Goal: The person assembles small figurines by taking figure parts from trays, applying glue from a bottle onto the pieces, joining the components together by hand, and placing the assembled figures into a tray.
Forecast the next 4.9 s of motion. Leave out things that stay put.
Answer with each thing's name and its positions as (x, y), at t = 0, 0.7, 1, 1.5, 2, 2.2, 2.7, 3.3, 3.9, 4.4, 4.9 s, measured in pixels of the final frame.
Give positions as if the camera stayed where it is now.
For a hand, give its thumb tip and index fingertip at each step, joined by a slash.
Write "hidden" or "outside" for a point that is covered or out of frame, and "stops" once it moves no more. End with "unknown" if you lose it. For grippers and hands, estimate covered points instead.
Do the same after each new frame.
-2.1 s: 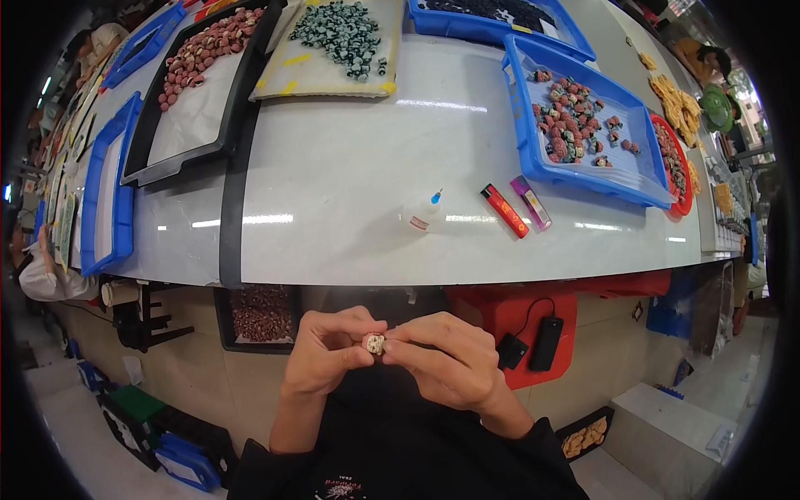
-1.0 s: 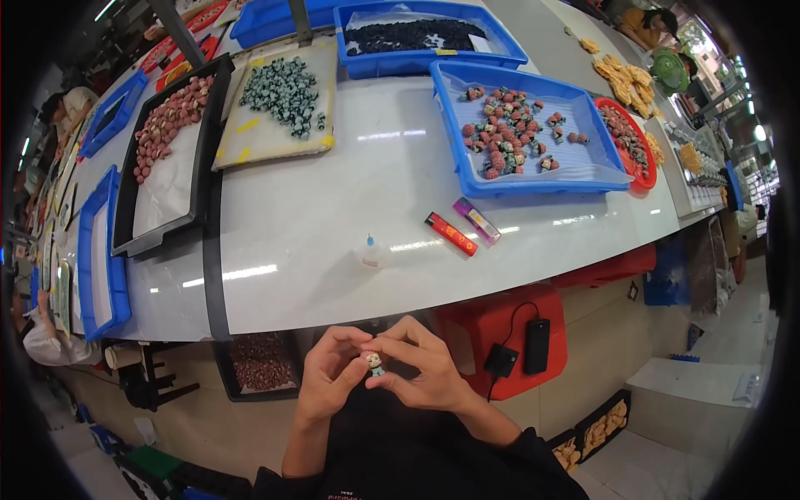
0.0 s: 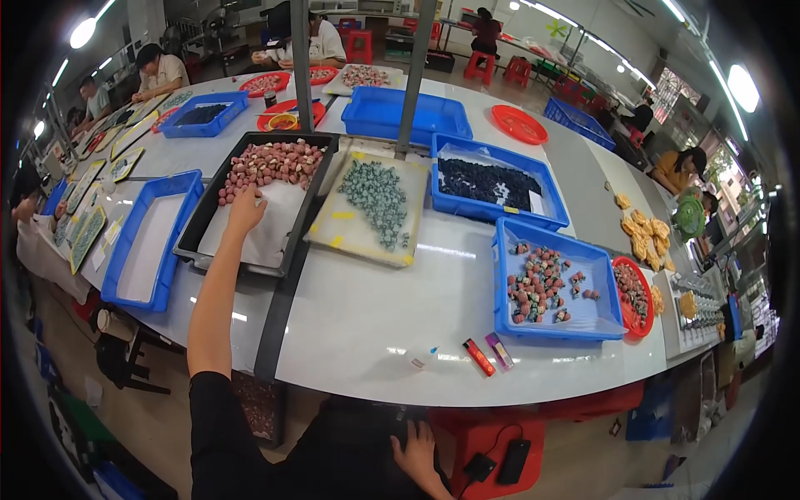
white glue bottle with blue nozzle: (421, 360) (421, 360) (421, 360) (421, 360) (421, 360) (421, 360) (434, 414) (443, 431) (417, 448) (431, 444) (436, 446)
pink figurine head: hidden hidden hidden hidden hidden hidden hidden (334, 392) (358, 412) (366, 421) (375, 425)
left hand: (264, 205)/(259, 191) (311, 174)/(317, 173) (352, 205)/(354, 201) (342, 202)/(341, 198) (350, 379)/(354, 371) (351, 391)/(362, 370) (337, 406)/(345, 393) (343, 397)/(354, 375) (357, 420)/(370, 399) (363, 427)/(375, 410) (370, 431)/(384, 414)
right hand: (394, 439)/(410, 424) (389, 417)/(398, 403) (394, 418)/(407, 405) (399, 425)/(416, 409) (433, 406)/(462, 389) (422, 367)/(445, 343) (426, 418)/(438, 400) (435, 435)/(453, 418) (400, 457)/(419, 434) (412, 449)/(437, 424) (417, 448)/(440, 428)

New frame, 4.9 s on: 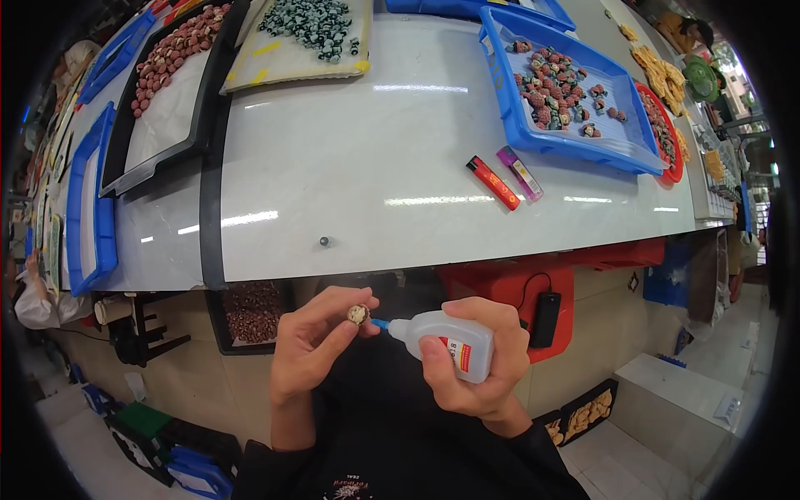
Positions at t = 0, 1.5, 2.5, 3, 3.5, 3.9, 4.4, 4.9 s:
white glue bottle with blue nozzle: (450, 344) (409, 193) stops
pink figurine head: (358, 314) (290, 290) (377, 335) (398, 322) (414, 335) (419, 317) hidden hidden
teal figurine body: (324, 241) (336, 241) (380, 299) (409, 334) (420, 348) (423, 331) hidden hidden
left hand: (352, 325)/(367, 294) (284, 299)/(293, 269) (377, 350)/(377, 319) (385, 328)/(403, 292) (400, 340)/(387, 264) (406, 335)/(403, 266) (245, 260)/(236, 214) (193, 85)/(183, 68)
right hand: (420, 346)/(451, 309) (341, 251)/(340, 236) (395, 338)/(397, 336) (395, 354)/(416, 312) (406, 371)/(399, 318) (411, 350)/(411, 297) (530, 147)/(547, 119) (384, 311)/(384, 297)

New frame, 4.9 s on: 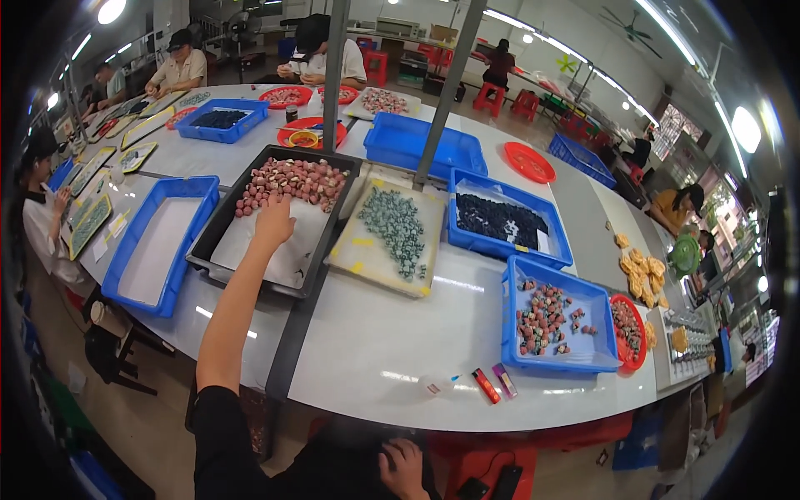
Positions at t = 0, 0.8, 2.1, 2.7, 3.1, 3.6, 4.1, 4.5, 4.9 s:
white glue bottle with blue nozzle: (436, 386) (436, 386) (436, 386) (455, 387) (438, 410) (432, 438) (433, 444) (445, 443) (445, 440)
pink figurine head: hidden hidden hidden (364, 397) (367, 395) (372, 410) (372, 423) (383, 432) (383, 431)
left hand: (291, 221)/(288, 201) (327, 230)/(338, 229) (372, 408)/(383, 390) (365, 405)/(372, 396) (367, 404)/(374, 389) (370, 419)/(376, 403) (370, 430)/(377, 415) (381, 438)/(389, 424) (381, 437)/(389, 423)
right hand: (383, 455)/(387, 446) (405, 418)/(416, 408) (441, 414)/(465, 402) (454, 391)/(461, 385) (424, 418)/(444, 400) (413, 449)/(432, 423) (409, 457)/(433, 428) (424, 451)/(452, 426) (424, 448)/(450, 424)

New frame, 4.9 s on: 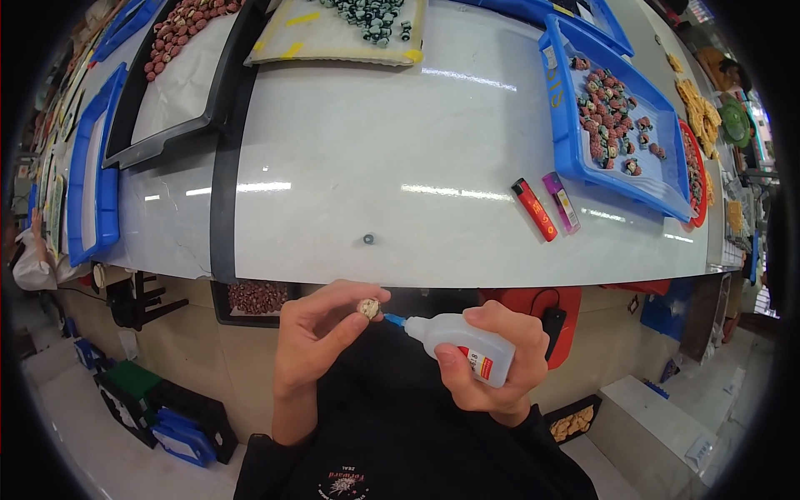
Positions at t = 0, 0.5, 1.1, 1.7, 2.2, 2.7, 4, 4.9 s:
white glue bottle with blue nozzle: (465, 346) (465, 346) (484, 331) (455, 193) (439, 194) stops
pink figurine head: (369, 307) (366, 306) (359, 306) (323, 294) (322, 286) (343, 292) (405, 320) hidden
teal figurine body: (369, 239) (369, 239) (369, 239) (369, 239) (369, 239) (374, 281) (409, 336) hidden
left hand: (365, 319)/(377, 291) (360, 316)/(375, 289) (347, 315)/(369, 284) (310, 304)/(329, 271) (314, 296)/(328, 264) (336, 303)/(346, 267) (388, 315)/(407, 279) (261, 256)/(273, 220)
right hand: (432, 348)/(475, 311) (429, 347)/(476, 312) (444, 347)/(491, 297) (449, 207)/(480, 184) (397, 256)/(402, 234) (389, 284)/(382, 268) (392, 346)/(401, 298) (615, 158)/(633, 137)

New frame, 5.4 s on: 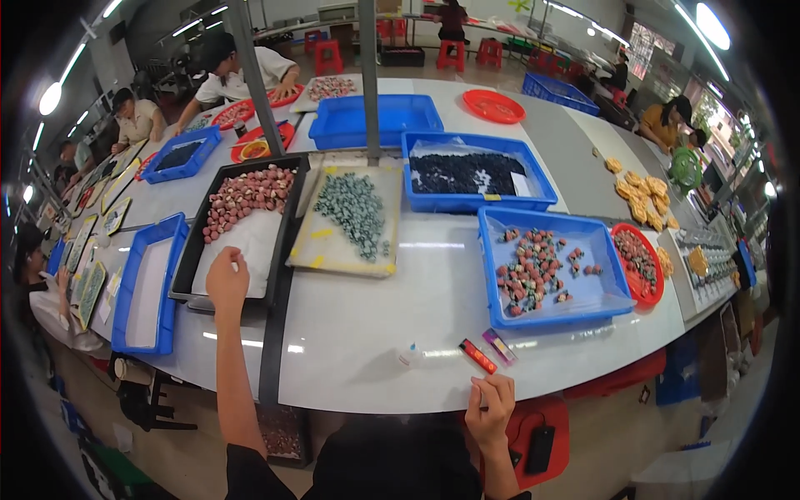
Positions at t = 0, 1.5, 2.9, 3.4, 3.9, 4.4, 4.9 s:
white glue bottle with blue nozzle: (405, 357) (415, 357) (475, 409) (433, 439) (436, 439) (437, 439) (449, 434)
pink figurine head: hidden hidden hidden (368, 412) (377, 409) (381, 414) (385, 421)
left hand: (239, 259)/(237, 254) (348, 245)/(343, 238) (361, 426)/(371, 415) (362, 416)/(368, 402) (375, 415)/(376, 399) (380, 420)/(375, 403) (384, 427)/(385, 410)
right hand: (477, 389)/(475, 385) (407, 361)/(418, 346) (461, 413)/(490, 391) (417, 451)/(433, 422) (426, 449)/(436, 421) (425, 450)/(434, 422) (433, 444)/(458, 415)

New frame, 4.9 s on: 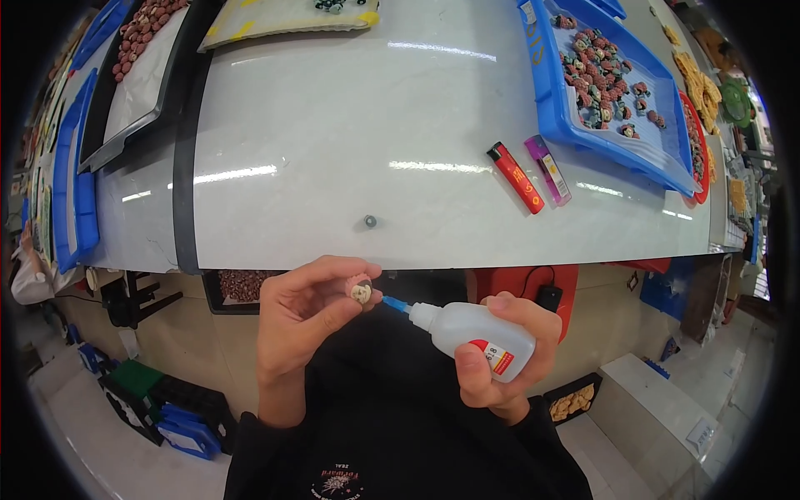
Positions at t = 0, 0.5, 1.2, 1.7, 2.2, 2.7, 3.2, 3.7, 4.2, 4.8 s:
white glue bottle with blue nozzle: (476, 337) (471, 350) (500, 262) (440, 164) stops
pink figurine head: (360, 290) (359, 292) (330, 274) (323, 268) (325, 268) (341, 286) (352, 309) (363, 310) (376, 313) (453, 294)
teal figurine body: (370, 221) (370, 221) (370, 221) (370, 221) (372, 224) (353, 299) (361, 315) (369, 331) (381, 336) (464, 316)
left hand: (357, 305)/(360, 268) (352, 305)/(356, 267) (321, 284)/(335, 255) (309, 277)/(330, 252) (314, 276)/(330, 251) (331, 300)/(343, 271) (347, 328)/(349, 292) (351, 317)/(371, 283) (354, 322)/(344, 308) (413, 309)/(414, 291)
right hand: (443, 345)/(500, 302) (435, 351)/(489, 322) (486, 272)/(523, 238) (440, 180)/(497, 146) (389, 233)/(383, 214) (366, 300)/(361, 285) (377, 313)/(369, 312) (362, 331)/(384, 301) (356, 352)/(367, 287) (447, 330)/(439, 276)

